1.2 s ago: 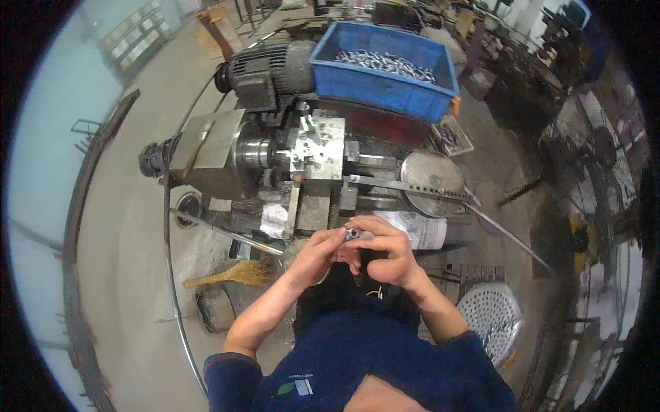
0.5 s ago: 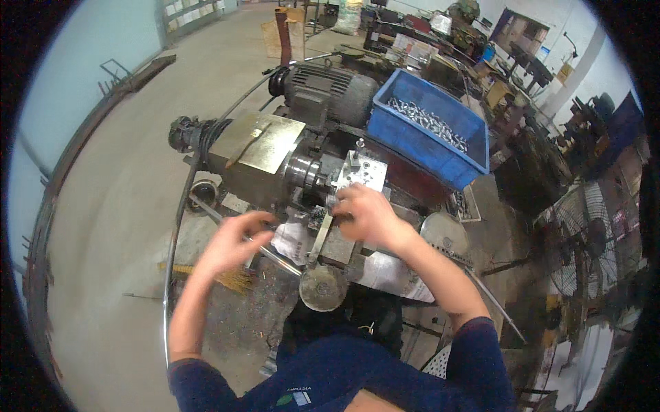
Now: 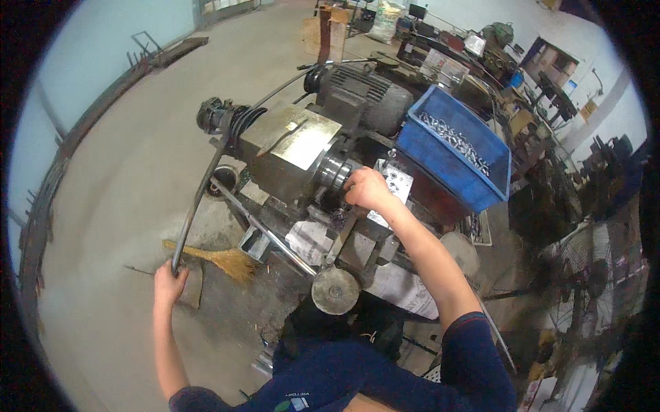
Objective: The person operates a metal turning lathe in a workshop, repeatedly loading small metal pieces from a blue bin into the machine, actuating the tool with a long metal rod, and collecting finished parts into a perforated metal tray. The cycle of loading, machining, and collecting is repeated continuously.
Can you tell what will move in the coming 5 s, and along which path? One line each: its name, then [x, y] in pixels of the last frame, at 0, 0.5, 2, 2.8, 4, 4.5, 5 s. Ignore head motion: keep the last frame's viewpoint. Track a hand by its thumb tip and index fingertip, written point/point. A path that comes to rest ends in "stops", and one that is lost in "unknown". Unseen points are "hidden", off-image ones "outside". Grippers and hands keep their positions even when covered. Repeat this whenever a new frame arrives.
small metal fitting: [348, 183] [359, 184] [346, 184] [346, 184] [346, 184] [363, 188] hidden
long steel clamping lever: [192, 211] [158, 197] [170, 207] [170, 207] [170, 207] [170, 207] [165, 206]
steel feed lever with large disc: [495, 332] hidden [447, 336] [446, 332] [491, 331] stops
square metal tool block: [393, 187] [393, 187] [367, 191] [367, 189] [390, 193] stops
left hand: [186, 272]/[176, 268] [133, 227]/[131, 226] [241, 199]/[240, 204] [238, 201]/[236, 211] [248, 251]/[240, 240] [162, 209]/[157, 204] [148, 222]/[150, 239]
right hand: [352, 195]/[349, 189] [357, 193]/[356, 190] [438, 372]/[441, 371] [439, 370]/[443, 367] [467, 316]/[473, 306] [370, 199]/[366, 186] [346, 192]/[350, 188]

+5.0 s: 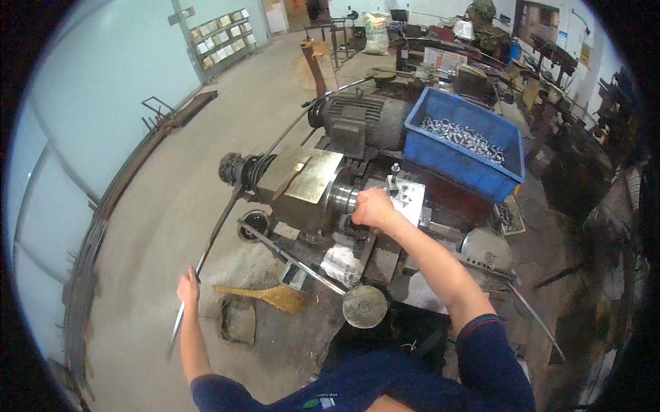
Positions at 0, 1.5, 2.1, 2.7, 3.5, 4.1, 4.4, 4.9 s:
small metal fitting: hidden hidden hidden [411, 286] [377, 246] [366, 207] [374, 202] [365, 204]
long steel clamping lever: [205, 253] hidden hidden [228, 268] [228, 268] [232, 258] [197, 253] [204, 250]
left hand: [192, 268]/[196, 283] [325, 257]/[323, 256] [326, 267]/[324, 262] [405, 279]/[412, 294] [347, 259]/[348, 260] [232, 300]/[222, 301] [184, 277]/[181, 277] [267, 274]/[261, 267]
right hand: [361, 213]/[365, 208] [515, 391]/[517, 391] [494, 400]/[498, 400] [421, 314]/[410, 295] [387, 272]/[379, 258] [369, 217]/[367, 212] [368, 214]/[368, 210] [440, 250]/[438, 236]

